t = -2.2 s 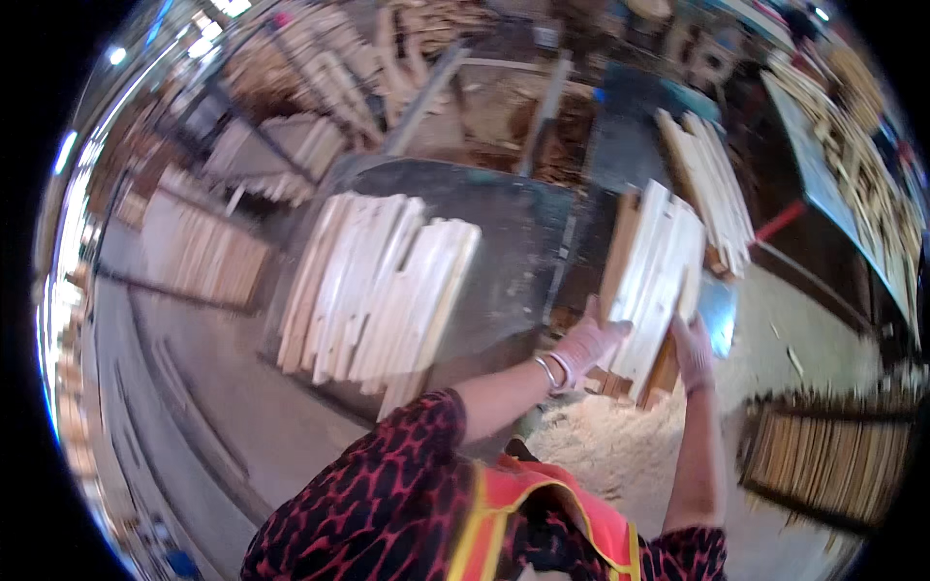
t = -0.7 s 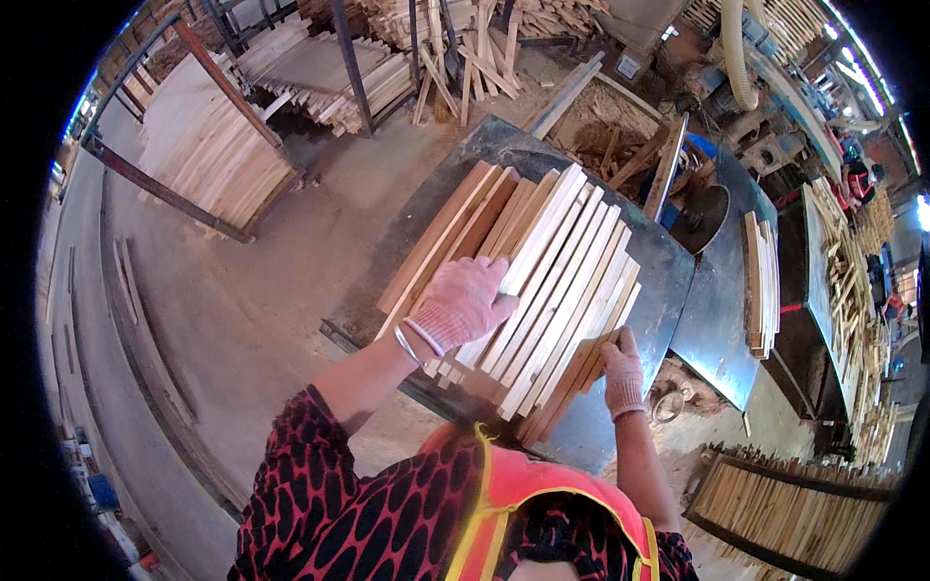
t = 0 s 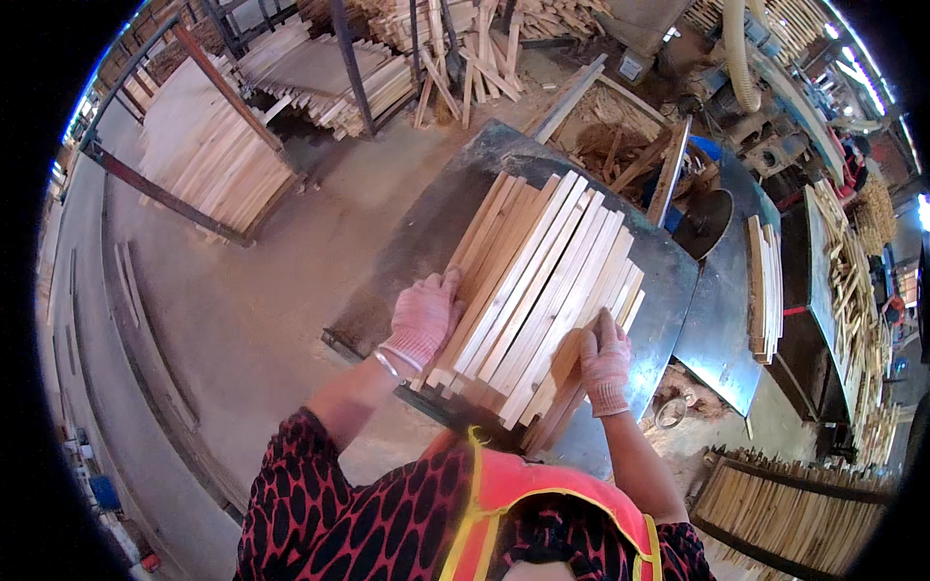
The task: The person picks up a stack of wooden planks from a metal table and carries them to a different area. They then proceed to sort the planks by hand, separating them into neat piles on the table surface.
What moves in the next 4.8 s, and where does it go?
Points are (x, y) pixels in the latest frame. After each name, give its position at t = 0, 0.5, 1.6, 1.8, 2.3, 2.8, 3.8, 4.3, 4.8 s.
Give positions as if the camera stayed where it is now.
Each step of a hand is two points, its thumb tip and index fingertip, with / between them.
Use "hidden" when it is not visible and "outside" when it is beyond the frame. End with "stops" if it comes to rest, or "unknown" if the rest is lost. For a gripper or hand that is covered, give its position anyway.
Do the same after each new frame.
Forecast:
bundle of pale wooden planks: (535, 298) (576, 310) (571, 314) (591, 320) (606, 327) (582, 333) (545, 325) (551, 321) (539, 318)
left hand: (462, 304)/(450, 273) (470, 293)/(465, 248) (521, 336)/(479, 265) (545, 343)/(507, 271) (606, 398)/(583, 348) (577, 364)/(563, 342) (449, 274)/(420, 248) (486, 300)/(466, 265) (486, 295)/(470, 272)
right hand: (585, 335)/(604, 310) (611, 342)/(616, 326) (756, 316)/(760, 302) (741, 327)/(746, 308) (609, 369)/(603, 342) (589, 357)/(619, 322) (598, 363)/(641, 338) (622, 366)/(659, 346) (608, 360)/(629, 350)

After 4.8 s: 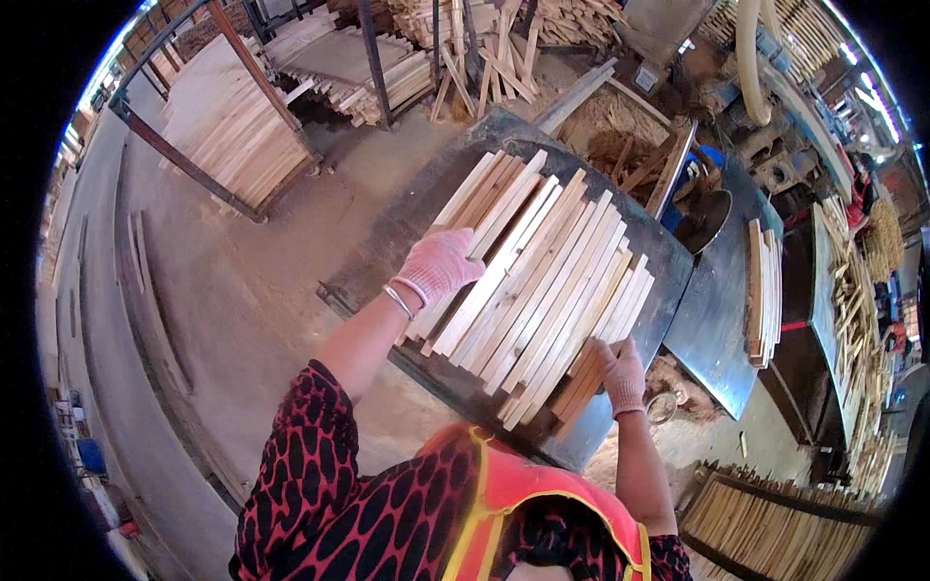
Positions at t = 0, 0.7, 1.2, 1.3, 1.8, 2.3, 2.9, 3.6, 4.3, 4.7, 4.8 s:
bundle of pale wooden planks: (523, 283) (513, 278) (516, 283) (515, 281) (524, 285) (545, 291) (541, 283) (541, 283) (541, 283) (541, 293) (540, 292)
thin wooden plank: hidden hidden hidden hidden hidden (608, 349) (619, 333) (625, 311) (640, 339) (604, 340) (601, 336)
thin pale wooden plank: hidden hidden hidden hidden hidden hidden hidden (611, 309) (443, 226) (464, 253) (460, 248)
left hand: (475, 263)/(462, 241) (496, 267)/(476, 232) (450, 247)/(426, 211) (445, 255)/(424, 218) (461, 266)/(445, 222) (450, 270)/(451, 241) (434, 263)/(425, 223) (583, 395)/(589, 330) (425, 253)/(427, 225) (452, 273)/(447, 242) (441, 267)/(433, 240)
right hand: (596, 342)/(619, 337) (597, 345)/(623, 339) (602, 343)/(631, 331) (601, 339)/(630, 328) (600, 344)/(631, 333) (601, 352)/(619, 331) (613, 333)/(621, 333) (603, 333)/(623, 297) (635, 348)/(642, 328) (595, 355)/(612, 335) (595, 355)/(614, 335)

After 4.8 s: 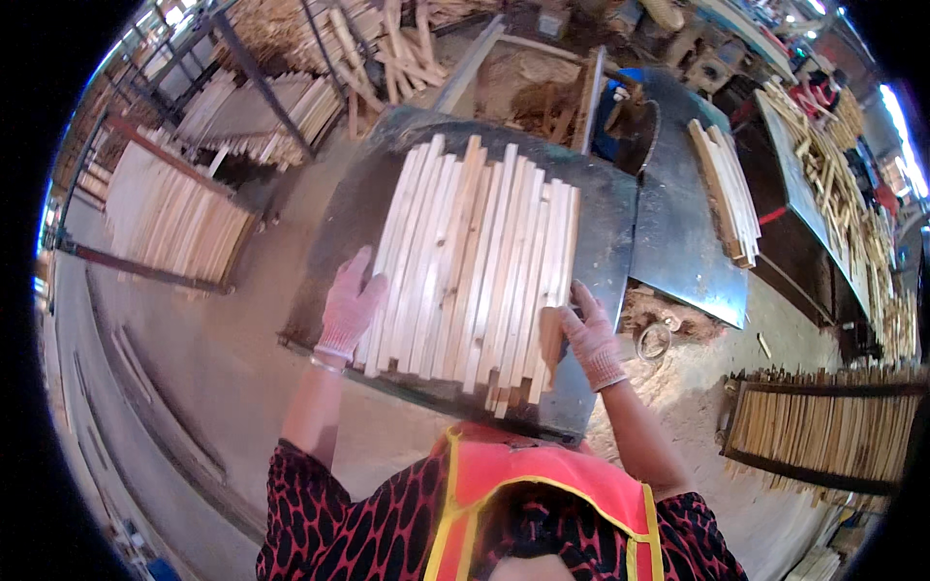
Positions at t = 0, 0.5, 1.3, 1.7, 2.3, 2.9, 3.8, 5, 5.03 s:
large stack of pale wooden planks: (472, 269) (465, 264) (465, 264) (465, 264) (465, 264) (465, 264) (525, 255) (630, 288) (639, 291)
small bundle of wooden slats: (724, 192) (724, 192) (718, 193) (696, 243) (575, 225) (448, 251) (530, 244) (641, 291) (650, 294)
left hand: (377, 278)/(365, 254) (358, 264)/(348, 236) (716, 230)/(696, 207) (688, 269)/(660, 232) (543, 241)/(527, 197) (365, 233)/(358, 211) (463, 205)/(471, 221) (578, 202)/(580, 217) (589, 205)/(591, 219)
right hand: (560, 312)/(576, 285) (577, 291)/(590, 264) (731, 211)/(735, 211) (702, 271)/(702, 263) (595, 287)/(605, 255) (580, 295)/(585, 268) (587, 317)/(583, 310) (670, 370)/(646, 351) (676, 376)/(653, 357)

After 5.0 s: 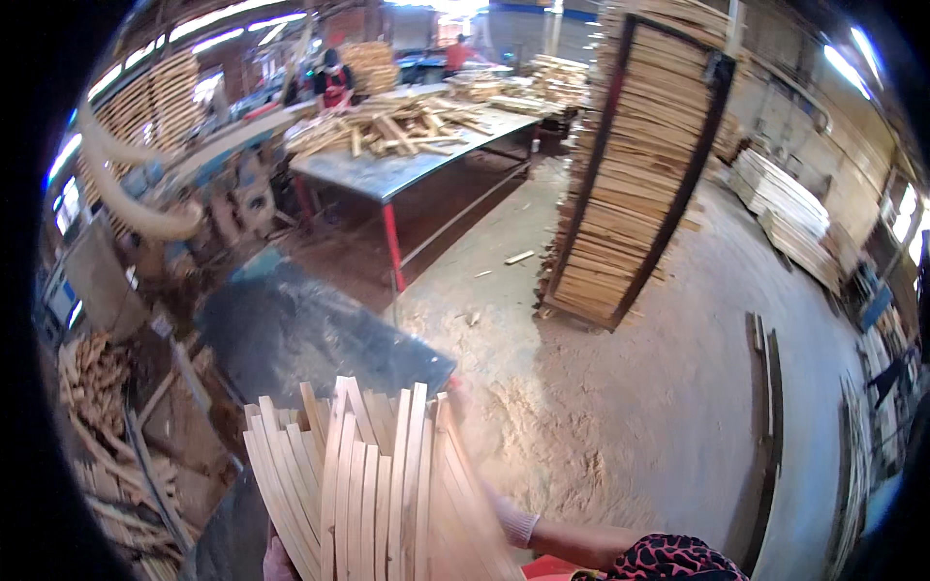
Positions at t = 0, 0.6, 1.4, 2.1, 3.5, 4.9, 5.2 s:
large stack of pale wooden planks: (371, 494) (626, 387) (762, 290) (756, 238) (750, 189) (741, 168) (732, 160)
small bundle of wooden slats: (375, 487) (635, 387) (769, 290) (760, 236) (754, 189) (743, 168) (736, 160)
left hand: (277, 509)/(295, 502) (554, 360)/(556, 365) (745, 255)/(740, 267) (738, 217)/(736, 224) (743, 178)/(742, 183) (736, 163)/(734, 166) (730, 155)/(728, 157)
right hand: (475, 475)/(448, 490) (681, 412)/(658, 403) (788, 317)/(775, 312) (778, 248)/(765, 249) (766, 202)/(759, 202) (752, 174)/(747, 175) (745, 166)/(740, 167)

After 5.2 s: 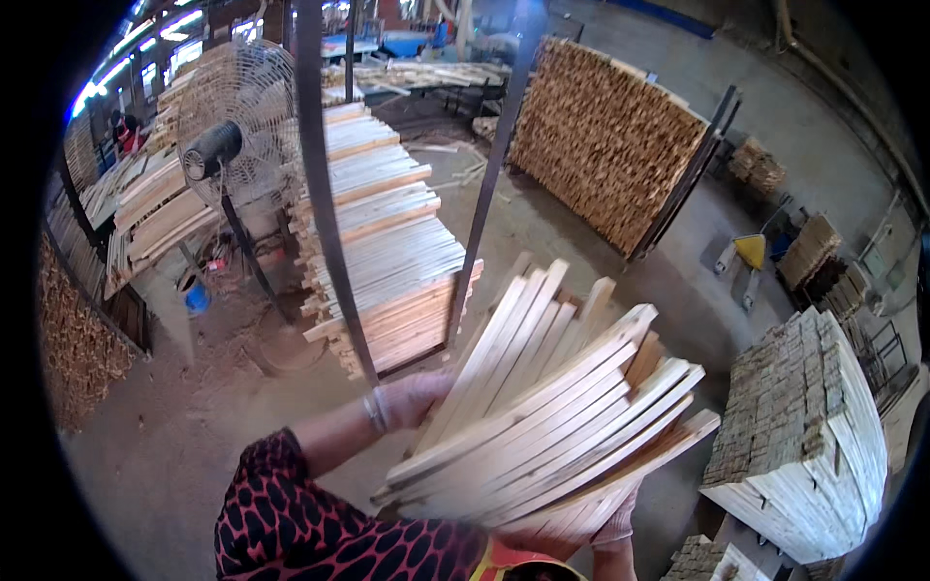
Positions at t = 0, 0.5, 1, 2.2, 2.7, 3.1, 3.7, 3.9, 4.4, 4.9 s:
large stack of pale wooden planks: (538, 407) (601, 276) (559, 210) (434, 128) (397, 109) (376, 97) (365, 88) (360, 88) (336, 80) (308, 87)
small bundle of wooden slats: (549, 424) (618, 277) (574, 205) (447, 110) (410, 91) (387, 80) (371, 75) (365, 76) (336, 74) (303, 78)
left hand: (473, 381)/(495, 380) (564, 249)/(564, 257) (538, 187)/(533, 195) (423, 101)/(425, 109) (391, 83)/(392, 90) (369, 78)/(370, 84) (352, 72)/(354, 77) (344, 74)/(346, 79) (315, 74)/(318, 78) (295, 78)/(293, 79)
right hand: (644, 469)/(617, 448) (675, 297)/(649, 293) (624, 208)/(602, 214) (467, 106)/(459, 115) (423, 89)/(417, 94) (402, 75)/(396, 81) (386, 70)/(378, 77) (380, 70)/(373, 78) (352, 66)/(348, 74) (324, 68)/(322, 73)

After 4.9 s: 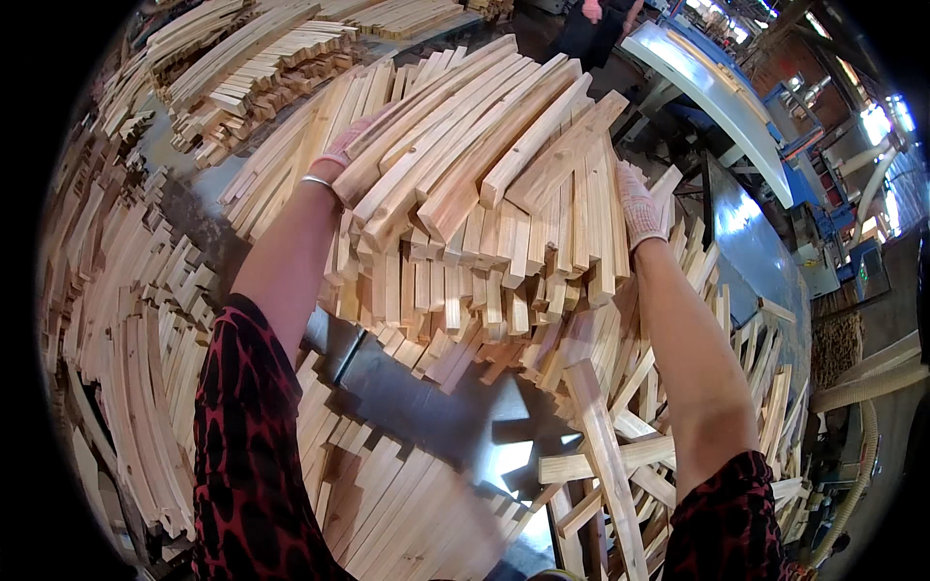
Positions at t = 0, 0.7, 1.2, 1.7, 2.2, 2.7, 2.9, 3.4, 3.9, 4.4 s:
large stack of pale wooden planks: (480, 196) (453, 150) stops
long wooden slat: (607, 465) (586, 388) (644, 368) (543, 483) (510, 498) hidden hidden hidden hidden hidden
pair of wooden slats: hidden (314, 570) (305, 530) (277, 552) (258, 566) (308, 573) (272, 535) (268, 502) (237, 479) (597, 360)
short wooden plank: hidden hidden hidden hidden hidden (146, 448) (145, 428) (200, 485) (219, 486) (582, 327)
left hand: (408, 118)/(417, 108) (289, 472)/(288, 437) outside/(277, 560) outside/(283, 573) outside/(278, 567) (250, 528)/(223, 498) (194, 455)/(174, 430) (258, 520)/(242, 492) (273, 515)/(260, 481) (283, 509)/(268, 482)
right hand: (624, 162)/(598, 171) (597, 503)/(626, 462) (628, 535)/(657, 498) (497, 577)/(521, 551) (485, 573)/(489, 556) (312, 557)/(323, 509) (286, 522)/(292, 477) (279, 493)/(305, 456) (294, 549)/(306, 509) (581, 306)/(610, 277)

